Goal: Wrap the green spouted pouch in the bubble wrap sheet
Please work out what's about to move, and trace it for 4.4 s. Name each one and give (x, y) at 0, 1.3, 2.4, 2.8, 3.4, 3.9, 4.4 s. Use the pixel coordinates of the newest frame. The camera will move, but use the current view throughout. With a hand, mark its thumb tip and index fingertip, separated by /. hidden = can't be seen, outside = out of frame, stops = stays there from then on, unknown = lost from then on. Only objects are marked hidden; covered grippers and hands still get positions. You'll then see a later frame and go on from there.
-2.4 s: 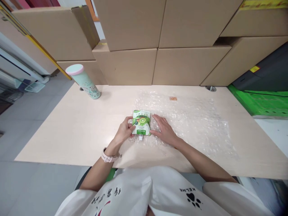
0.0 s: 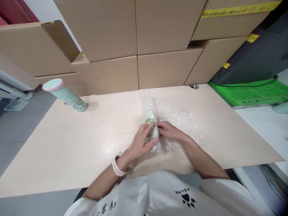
green spouted pouch: (151, 129) (152, 123) (151, 124) (151, 124) (146, 137) (145, 127) (143, 124)
clear bubble wrap sheet: (167, 123) (153, 121) (151, 120) (151, 120) (148, 143) (145, 130) (144, 128)
left hand: (157, 139)/(156, 123) (159, 145)/(161, 131) (161, 147)/(163, 139) (161, 145)/(162, 138) (130, 125)/(140, 117) (141, 123)/(135, 113) (150, 132)/(145, 117)
right hand: (154, 130)/(153, 133) (153, 129)/(155, 133) (158, 126)/(160, 124) (155, 126)/(158, 125) (152, 136)/(149, 128) (151, 125)/(151, 116) (147, 130)/(144, 118)

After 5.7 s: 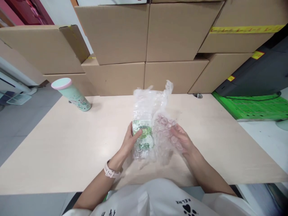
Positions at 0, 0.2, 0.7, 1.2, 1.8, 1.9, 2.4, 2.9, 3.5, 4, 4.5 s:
green spouted pouch: (143, 135) (145, 133) (142, 131) (144, 131) (141, 131) (141, 131) (139, 130) (132, 128) (126, 134) (127, 136) (130, 132)
clear bubble wrap sheet: (154, 125) (161, 120) (169, 117) (170, 123) (170, 125) (170, 125) (161, 124) (159, 123) (159, 123) (159, 121) (164, 121)
left hand: (139, 129)/(136, 120) (146, 136)/(144, 126) (136, 130)/(136, 130) (144, 141)/(144, 134) (140, 149)/(143, 149) (133, 145)/(135, 147) (131, 148)/(132, 138) (114, 144)/(115, 138) (115, 146)/(110, 136) (118, 147)/(111, 136) (130, 141)/(128, 129)
right hand: (171, 126)/(164, 118) (183, 118)/(176, 110) (205, 113)/(201, 110) (159, 131)/(154, 128) (154, 132)/(150, 130) (154, 132)/(151, 130) (146, 128)/(147, 129) (134, 129)/(134, 126) (130, 135)/(131, 123) (131, 140)/(131, 130) (134, 137)/(131, 131)

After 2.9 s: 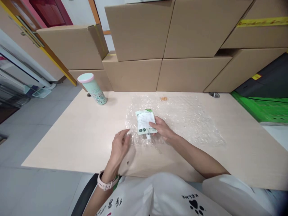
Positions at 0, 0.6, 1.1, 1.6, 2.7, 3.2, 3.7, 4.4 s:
green spouted pouch: (146, 122) (140, 128) (140, 130) (144, 126) (160, 128) (166, 124) (166, 124) (178, 126)
clear bubble wrap sheet: (173, 119) (173, 119) (174, 117) (180, 117) (186, 119) (178, 119) (178, 120) (175, 119)
left hand: (130, 135)/(130, 130) (129, 138)/(125, 128) (133, 138)/(126, 128) (145, 133)/(143, 122) (157, 130)/(151, 123) (169, 142)/(177, 134) (162, 134)/(160, 124) (176, 142)/(186, 135)
right hand: (148, 123)/(148, 121) (144, 128)/(145, 118) (144, 133)/(144, 125) (149, 130)/(145, 125) (168, 130)/(165, 129) (172, 135)/(169, 136) (174, 131)/(170, 129) (188, 131)/(188, 135)

